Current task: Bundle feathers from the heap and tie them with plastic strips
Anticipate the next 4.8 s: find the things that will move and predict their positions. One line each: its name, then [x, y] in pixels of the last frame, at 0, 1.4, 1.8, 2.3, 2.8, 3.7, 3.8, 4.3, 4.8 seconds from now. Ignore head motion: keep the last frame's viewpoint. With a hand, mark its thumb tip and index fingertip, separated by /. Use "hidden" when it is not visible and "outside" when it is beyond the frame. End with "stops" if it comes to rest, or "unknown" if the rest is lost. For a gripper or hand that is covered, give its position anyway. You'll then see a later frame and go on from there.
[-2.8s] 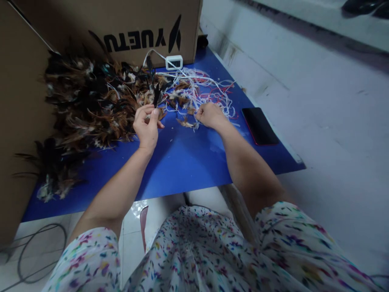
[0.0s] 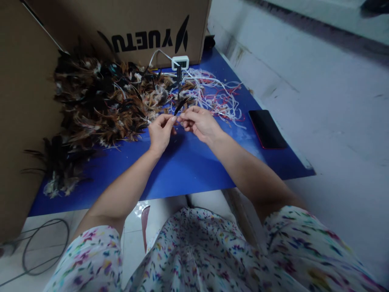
bundle of black and brown feathers: [179, 105] [165, 100] [172, 102] [181, 109] [180, 110] [183, 115] [183, 114] [178, 112] [168, 104]
small brown feather: hidden [185, 127] [188, 107] [187, 112] hidden hidden hidden hidden hidden
left hand: [178, 114]/[176, 121] [170, 111]/[169, 119] [178, 112]/[175, 121] [183, 121]/[178, 127] [183, 120]/[178, 128] [184, 122]/[179, 131] [183, 123]/[179, 132] [181, 120]/[177, 128] [172, 113]/[169, 123]
right hand: [180, 115]/[186, 115] [189, 126]/[188, 130] [190, 112]/[190, 109] [178, 114]/[187, 111] [178, 119]/[183, 117] [181, 122]/[185, 121] [181, 122]/[185, 121] [182, 118]/[183, 116] [201, 100]/[197, 98]

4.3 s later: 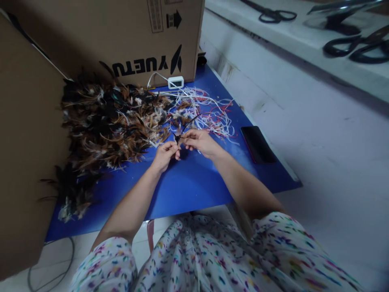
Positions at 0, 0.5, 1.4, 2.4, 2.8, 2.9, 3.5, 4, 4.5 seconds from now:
bundle of black and brown feathers: [178, 136] [169, 130] [167, 127] [178, 133] [180, 135] [180, 135] [180, 136] stops
left hand: [181, 145]/[178, 149] [173, 139]/[170, 145] [171, 137]/[171, 142] [178, 142]/[176, 147] [180, 143]/[177, 148] [180, 143]/[177, 149] [182, 144]/[178, 150] stops
right hand: [181, 142]/[183, 139] [197, 122]/[194, 120] [191, 109]/[191, 112] [179, 135]/[183, 136] [180, 140]/[182, 140] [180, 140]/[182, 140] [179, 141]/[182, 142] stops

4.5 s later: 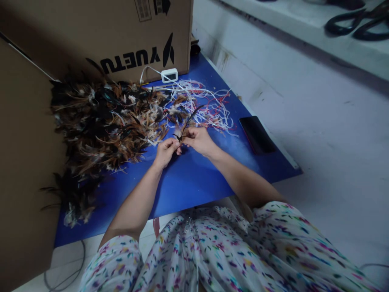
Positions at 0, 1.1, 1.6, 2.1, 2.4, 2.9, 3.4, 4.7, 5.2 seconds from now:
bundle of black and brown feathers: [181, 133] [182, 127] [182, 127] [183, 128] [179, 125] [165, 122] [165, 122] [175, 124] [177, 126]
dark feather: hidden hidden hidden hidden hidden hidden [180, 118] [188, 139] [184, 142]
left hand: [181, 141]/[179, 148] [181, 141]/[179, 147] [180, 144]/[179, 147] [180, 144]/[178, 147] [178, 141]/[176, 144] [169, 132]/[168, 136] [168, 131]/[168, 135] [176, 137]/[175, 139] [178, 138]/[175, 140]
right hand: [175, 139]/[181, 140] [174, 138]/[180, 143] [175, 140]/[180, 144] [175, 141]/[180, 145] [175, 141]/[178, 140] [182, 135]/[180, 133] [184, 116]/[182, 116] [183, 137]/[191, 141] [185, 130]/[188, 134]

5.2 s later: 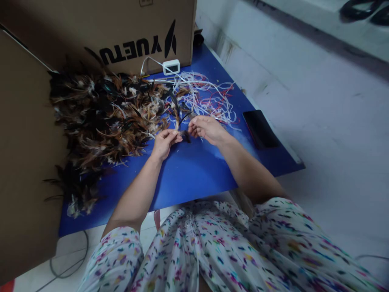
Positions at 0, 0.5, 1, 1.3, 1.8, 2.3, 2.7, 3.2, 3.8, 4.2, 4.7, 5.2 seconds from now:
bundle of black and brown feathers: [179, 118] [179, 118] [180, 119] [182, 118] [182, 118] [183, 117] [167, 115] [165, 113] [166, 113] [168, 114] [175, 120] [175, 121]
dark feather: [185, 135] [192, 128] [195, 126] [194, 128] [193, 129] [191, 130] hidden hidden hidden hidden hidden hidden
dark brown feather: hidden hidden hidden hidden hidden hidden hidden [183, 113] [186, 116] [198, 99] [197, 121] [195, 125]
left hand: [179, 131]/[176, 134] [178, 131]/[176, 133] [180, 131]/[178, 136] [181, 133]/[180, 137] [182, 133]/[181, 138] [182, 134]/[180, 137] [173, 126]/[171, 132] [171, 125]/[169, 131] [171, 125]/[170, 131] [173, 127]/[172, 133] [181, 135]/[178, 141] [180, 137]/[177, 142]
right hand: [187, 123]/[190, 127] [178, 132]/[181, 131] [182, 126]/[184, 128] [182, 127]/[182, 130] [182, 129]/[182, 132] [180, 130]/[181, 133] [192, 120]/[191, 120] [186, 115]/[188, 117] [189, 112]/[189, 117] [191, 109]/[199, 105] [179, 127]/[183, 124] [178, 131]/[180, 127]

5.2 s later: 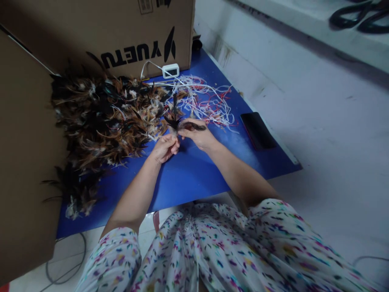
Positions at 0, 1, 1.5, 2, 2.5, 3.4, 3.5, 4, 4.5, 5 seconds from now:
bundle of black and brown feathers: [174, 122] [174, 123] [175, 122] [177, 122] [177, 122] [177, 122] [178, 121] [176, 119] [171, 116] [172, 114]
left hand: [179, 138]/[176, 143] [182, 137]/[177, 142] [182, 137]/[177, 142] [179, 136]/[176, 140] [176, 134]/[176, 137] [179, 136]/[178, 139] [179, 136]/[178, 139] [176, 132]/[174, 135] [172, 128]/[171, 132] [172, 128]/[172, 132]
right hand: [176, 132]/[179, 128] [176, 134]/[178, 129] [177, 135]/[179, 129] [177, 133]/[179, 130] [172, 134]/[178, 132] [172, 131]/[179, 131] [172, 131]/[179, 131] [180, 126]/[183, 124] [205, 131]/[201, 132] [206, 126]/[203, 128]

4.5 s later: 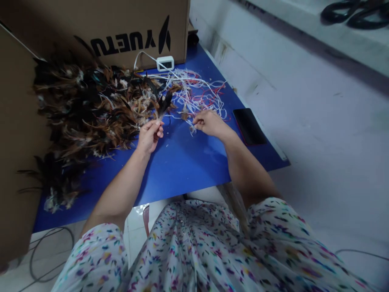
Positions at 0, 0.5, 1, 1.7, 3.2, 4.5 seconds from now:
bundle of black and brown feathers: [162, 106] [162, 105] [163, 105] [187, 118] [179, 116] [179, 115]
white plastic strip: [193, 122] [195, 117] [197, 109] [187, 129] [177, 134] [174, 132]
left hand: [162, 119]/[161, 124] [162, 119]/[162, 124] [165, 121]/[164, 125] [181, 132]/[180, 136] [177, 129]/[176, 134] [175, 131]/[176, 137]
right hand: [197, 125]/[193, 126] [198, 120]/[194, 121] [199, 110]/[199, 109] [183, 127]/[183, 127] [177, 133]/[178, 133] [176, 131]/[173, 135]

